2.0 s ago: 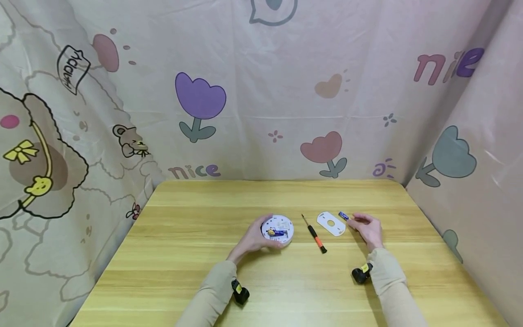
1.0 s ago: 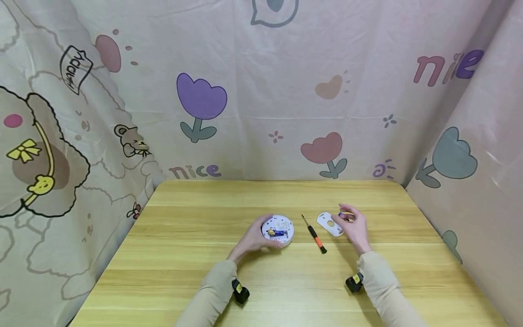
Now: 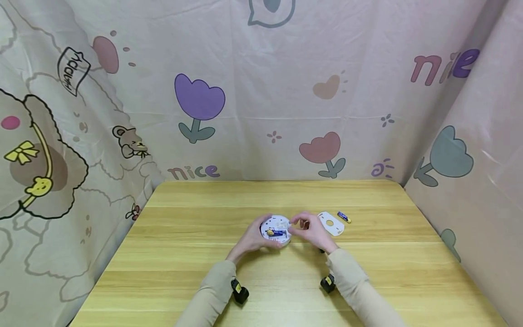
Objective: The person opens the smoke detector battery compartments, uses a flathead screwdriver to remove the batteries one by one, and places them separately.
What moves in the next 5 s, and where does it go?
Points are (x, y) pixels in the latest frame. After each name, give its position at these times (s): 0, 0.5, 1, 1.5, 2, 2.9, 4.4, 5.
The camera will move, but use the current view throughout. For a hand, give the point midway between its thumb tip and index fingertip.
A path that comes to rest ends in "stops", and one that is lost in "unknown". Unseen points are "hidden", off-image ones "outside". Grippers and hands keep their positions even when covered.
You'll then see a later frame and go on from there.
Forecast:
blue and yellow battery: (275, 233) (275, 233) (275, 233) (276, 233) (276, 233) (274, 230) (285, 221) (296, 217)
right hand: (285, 230) (277, 234) (274, 236) (273, 238) (273, 238) (273, 235) (283, 225) (296, 219)

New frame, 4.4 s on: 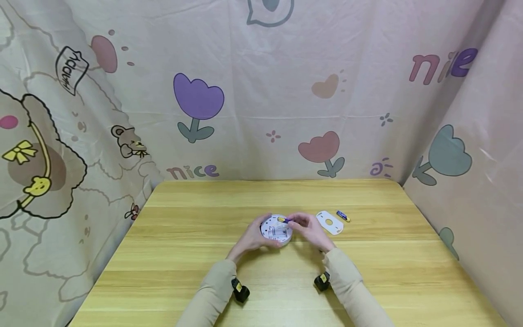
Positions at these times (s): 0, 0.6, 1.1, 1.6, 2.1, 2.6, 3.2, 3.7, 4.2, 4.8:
blue and yellow battery: (284, 220) (296, 216) (309, 212) (328, 208) (345, 207) (351, 209) (350, 213) stops
right hand: (283, 224) (295, 218) (309, 214) (330, 211) (346, 210) (352, 211) (351, 214) (351, 217) stops

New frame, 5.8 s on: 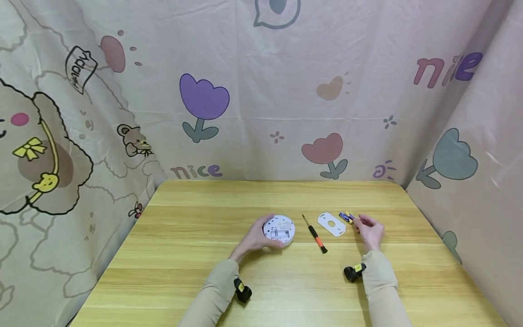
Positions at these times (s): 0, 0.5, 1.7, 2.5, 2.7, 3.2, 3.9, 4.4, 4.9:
right hand: (354, 220) (354, 218) (332, 227) (332, 227) (332, 227) (331, 228) (330, 229) (331, 227) (328, 225)

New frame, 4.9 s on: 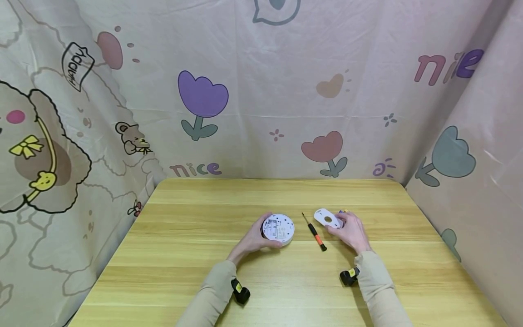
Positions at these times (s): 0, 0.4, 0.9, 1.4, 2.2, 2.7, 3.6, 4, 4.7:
white oval cover plate: (328, 219) (324, 217) (319, 218) (314, 219) (300, 221) (290, 224) (281, 228) stops
right hand: (327, 224) (324, 222) (319, 222) (313, 223) (300, 226) (290, 228) (281, 231) stops

